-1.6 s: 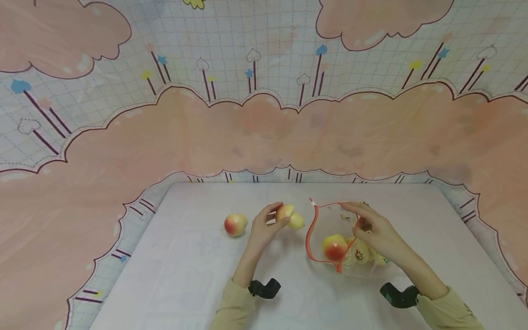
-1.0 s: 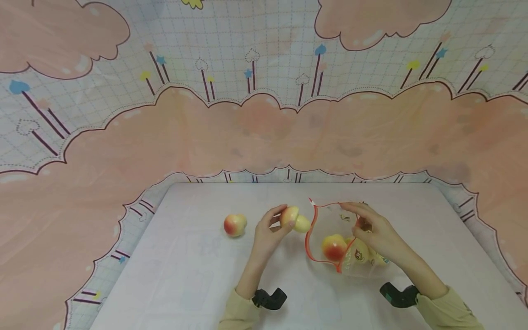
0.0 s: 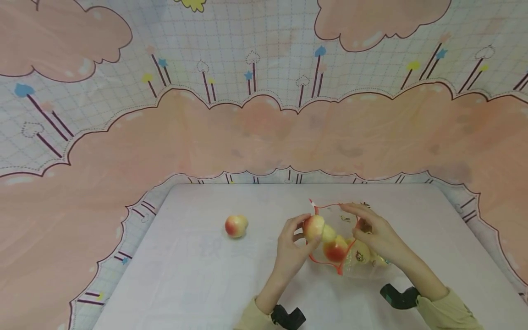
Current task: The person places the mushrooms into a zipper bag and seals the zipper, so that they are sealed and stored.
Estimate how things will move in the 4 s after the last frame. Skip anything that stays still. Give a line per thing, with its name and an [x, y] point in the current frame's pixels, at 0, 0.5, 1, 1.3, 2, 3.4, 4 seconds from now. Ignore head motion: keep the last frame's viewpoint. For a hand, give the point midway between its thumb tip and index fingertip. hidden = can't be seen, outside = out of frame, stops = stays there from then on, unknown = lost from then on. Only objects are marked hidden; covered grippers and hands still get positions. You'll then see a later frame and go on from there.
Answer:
yellow and red toy mushroom: [317, 228] [325, 232] [333, 230] stops
left hand: [311, 225] [322, 230] [328, 228] [328, 229] [323, 236] [322, 238] [306, 236]

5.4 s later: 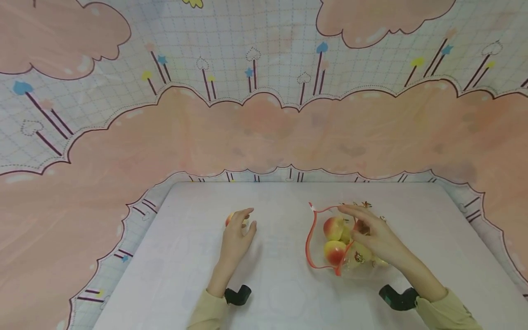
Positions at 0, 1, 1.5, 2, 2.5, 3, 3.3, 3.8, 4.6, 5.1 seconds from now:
yellow and red toy mushroom: [235, 220] [239, 223] [239, 222] [239, 222] [240, 222] [243, 222] [248, 221] [258, 221] [279, 230] [294, 239]
left hand: [250, 216] [234, 214] [236, 217] [235, 219] [236, 220] [240, 220] [244, 218] [255, 219] [277, 229] [291, 238]

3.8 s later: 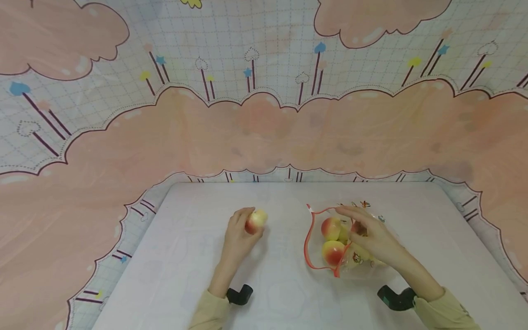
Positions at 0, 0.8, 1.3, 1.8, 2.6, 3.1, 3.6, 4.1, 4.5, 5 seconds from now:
yellow and red toy mushroom: [257, 221] [278, 229] [293, 239] [310, 244] [327, 242] [328, 235] [327, 232] [331, 230] [332, 230] [329, 236]
left hand: [254, 219] [276, 229] [290, 237] [306, 241] [322, 240] [321, 235] [318, 239] stops
right hand: [336, 223] [334, 225] [333, 225] [333, 225] [334, 225] [334, 226] [332, 227] [332, 227] [331, 228] [322, 235]

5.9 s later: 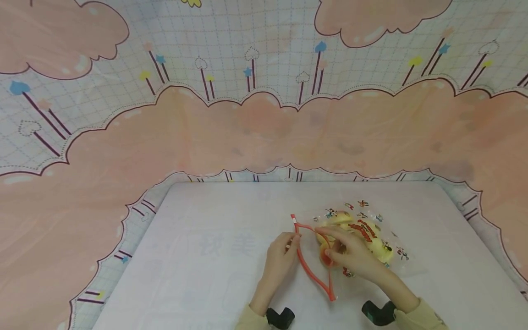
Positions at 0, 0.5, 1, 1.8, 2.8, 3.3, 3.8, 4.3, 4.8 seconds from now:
left hand: [295, 236] [286, 230] [281, 228] [281, 223] [285, 220] [284, 221] [285, 218] [288, 215] [291, 211]
right hand: [314, 241] [316, 238] [319, 233] [307, 216] [284, 207] [280, 211] [282, 212] [286, 211] [290, 207]

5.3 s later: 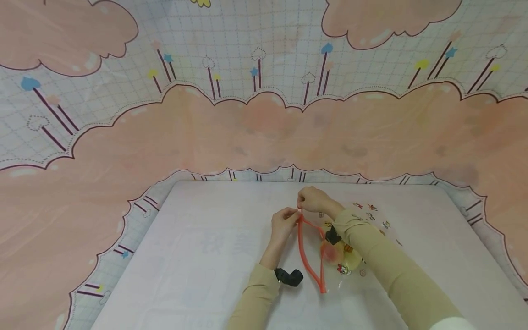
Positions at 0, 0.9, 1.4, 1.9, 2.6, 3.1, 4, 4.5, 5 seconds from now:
left hand: [294, 213] [298, 217] [299, 221] [299, 223] [301, 227] [302, 229] [303, 232] stops
right hand: [295, 206] [297, 203] [297, 203] [298, 202] [299, 202] [300, 201] [302, 198] stops

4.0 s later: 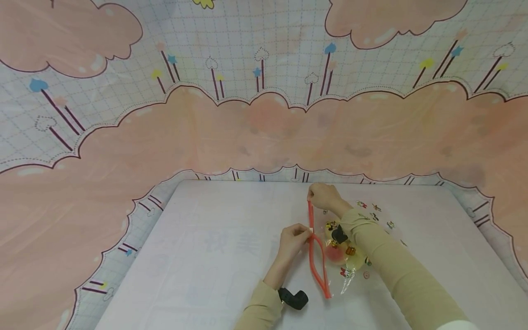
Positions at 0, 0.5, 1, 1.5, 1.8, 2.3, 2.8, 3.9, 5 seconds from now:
left hand: [306, 233] [307, 234] [308, 237] [309, 242] [309, 245] [311, 246] [311, 247] [311, 254] [312, 260]
right hand: [305, 199] [306, 198] [306, 197] [308, 197] [308, 196] [312, 195] [316, 193] [319, 191] [319, 190]

